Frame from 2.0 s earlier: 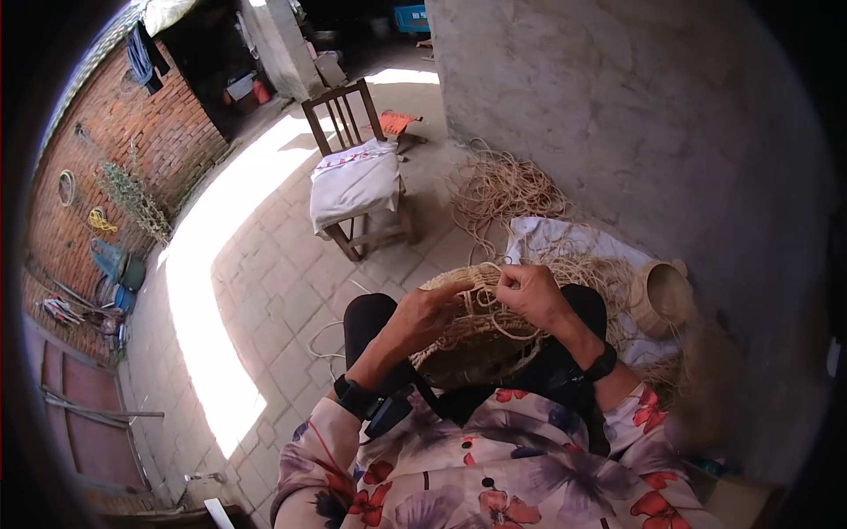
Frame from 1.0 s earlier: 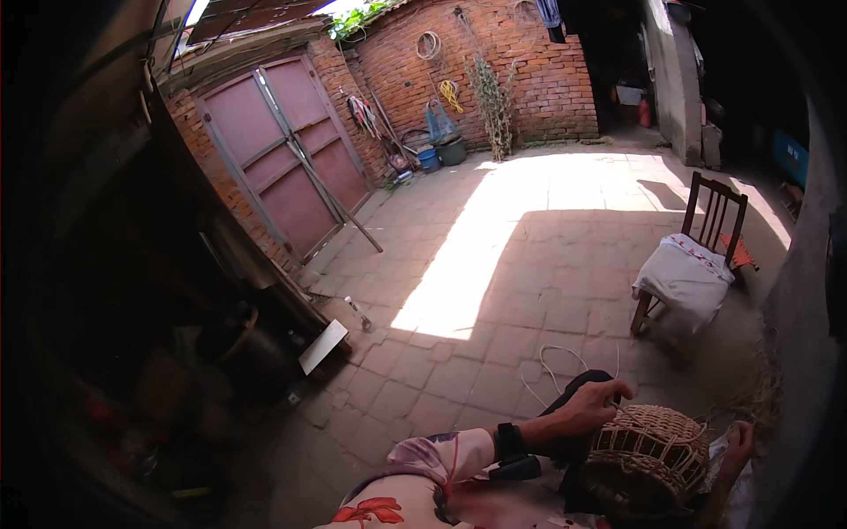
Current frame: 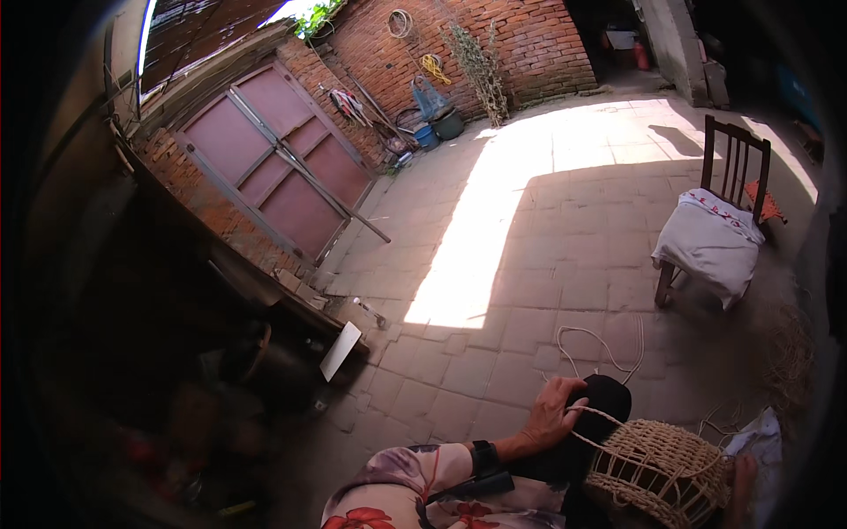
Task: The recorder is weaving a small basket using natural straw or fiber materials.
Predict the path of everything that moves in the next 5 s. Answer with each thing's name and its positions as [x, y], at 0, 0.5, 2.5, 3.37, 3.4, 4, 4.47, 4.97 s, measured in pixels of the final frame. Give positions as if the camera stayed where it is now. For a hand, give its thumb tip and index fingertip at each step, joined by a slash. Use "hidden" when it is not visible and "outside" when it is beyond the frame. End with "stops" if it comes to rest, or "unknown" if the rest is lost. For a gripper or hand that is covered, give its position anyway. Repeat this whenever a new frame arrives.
long twisted straw cord: [589, 410] [602, 414] stops
left hand: [582, 401]/[580, 387] [598, 404]/[601, 382] stops
right hand: [740, 460]/[735, 471] [727, 502]/[729, 498] [727, 510]/[732, 510] stops

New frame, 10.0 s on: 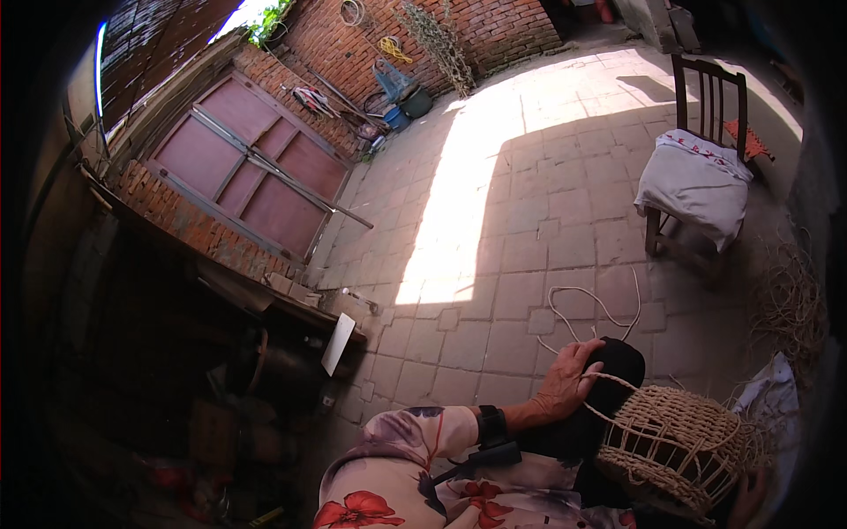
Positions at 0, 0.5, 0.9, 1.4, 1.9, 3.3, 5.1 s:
long twisted straw cord: [603, 376] [604, 375] [604, 374] [604, 372] [606, 372] [612, 374] [647, 348]
right hand: [745, 472]/[750, 469] [745, 472]/[750, 469] [745, 471]/[753, 466] [745, 470]/[753, 466] [747, 471]/[753, 467] [753, 470]/[760, 464] [766, 455]/[768, 463]

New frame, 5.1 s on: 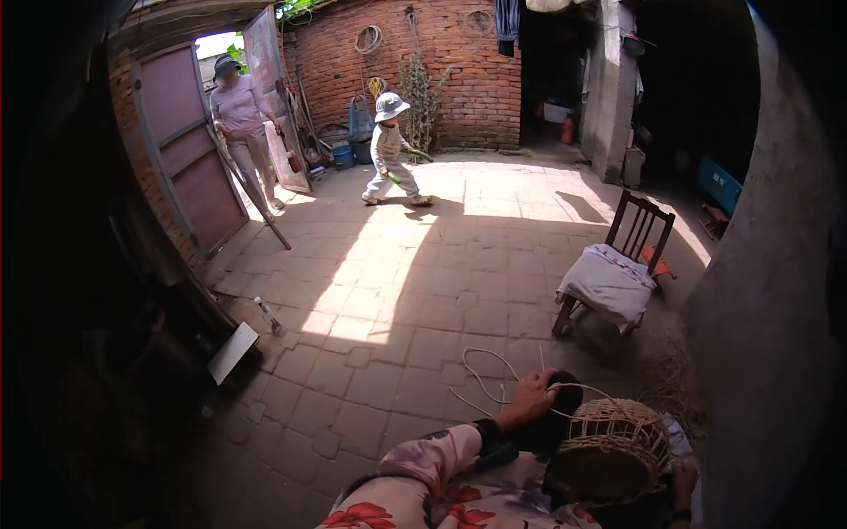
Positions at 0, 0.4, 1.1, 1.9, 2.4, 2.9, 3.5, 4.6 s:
long twisted straw cord: [572, 385] [568, 385] [558, 384] [532, 374] [598, 400] [543, 423] [548, 421] [535, 377]
left hand: [553, 385]/[549, 370] [554, 386]/[550, 369] [547, 385]/[546, 369] [503, 361]/[509, 347] [573, 453]/[584, 427] [584, 442]/[592, 428] [592, 446]/[600, 435] [528, 376]/[526, 371]
right hand: [674, 468]/[678, 473] [674, 470]/[677, 475] [669, 472]/[670, 474] [682, 468]/[683, 465] [620, 458]/[643, 430] [621, 447]/[641, 426] [620, 457]/[652, 440] [667, 456]/[673, 456]

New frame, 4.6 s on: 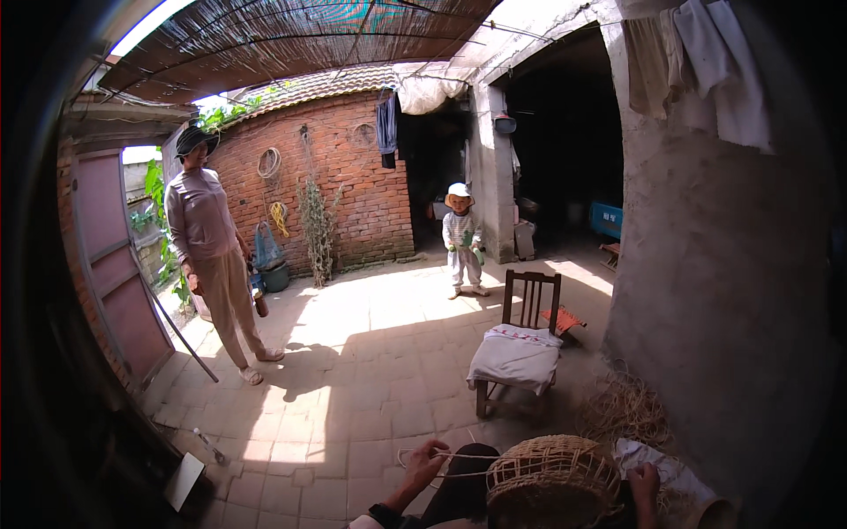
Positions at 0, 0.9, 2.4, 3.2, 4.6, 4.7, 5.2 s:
long twisted straw cord: [461, 456] [468, 470] [477, 469] [475, 468] [466, 469] [466, 469] [443, 470]
left hand: [454, 456]/[451, 453] [456, 471]/[454, 468] [460, 469]/[458, 466] [461, 470]/[459, 466] [452, 469]/[451, 467] [453, 469]/[452, 466] [404, 464]/[401, 459]
right hand: [627, 474]/[634, 471] [623, 484]/[626, 485] [625, 479]/[629, 477] [625, 479]/[631, 477] [619, 480]/[625, 481] [619, 481]/[625, 481] [624, 490]/[628, 489]

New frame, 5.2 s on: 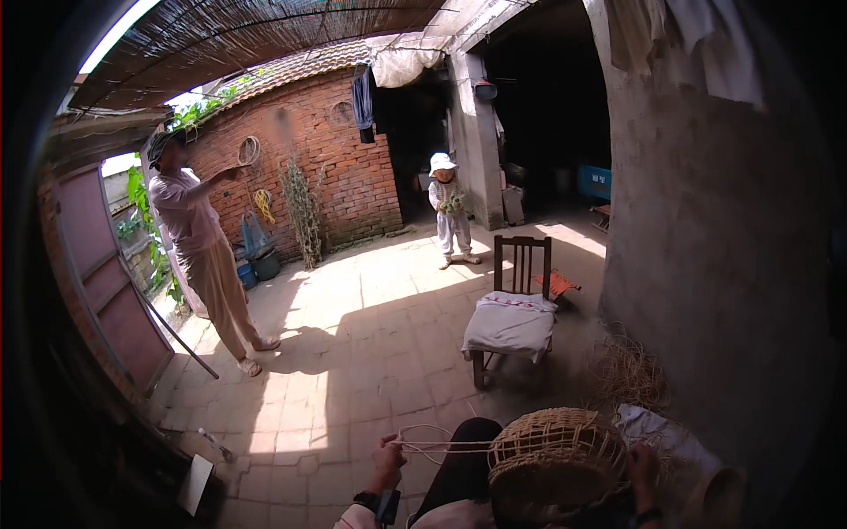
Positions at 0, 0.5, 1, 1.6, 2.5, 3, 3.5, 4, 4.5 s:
partly woven straw basket: [557, 460] [550, 455] [554, 455] [551, 453] [555, 450] [552, 452] [546, 452] [561, 451] [561, 443]
long twisted straw cord: [439, 444] [448, 444] [462, 476] [467, 470] [489, 439] [494, 446] [465, 419] [471, 428] [544, 400]
left hand: [399, 442]/[396, 436] [412, 451]/[410, 434] [494, 429]/[490, 426] [458, 458]/[456, 445] [481, 440]/[477, 444] [491, 447]/[490, 452] [450, 420]/[449, 414] [458, 435]/[464, 429] [517, 449]/[526, 438]
right hand: [625, 456]/[630, 455] [623, 446]/[629, 447] [624, 448]/[628, 450] [622, 425]/[619, 421] [598, 443]/[586, 438] [593, 432]/[581, 430] [529, 429]/[532, 391] [478, 435]/[463, 441] [581, 395]/[579, 395]

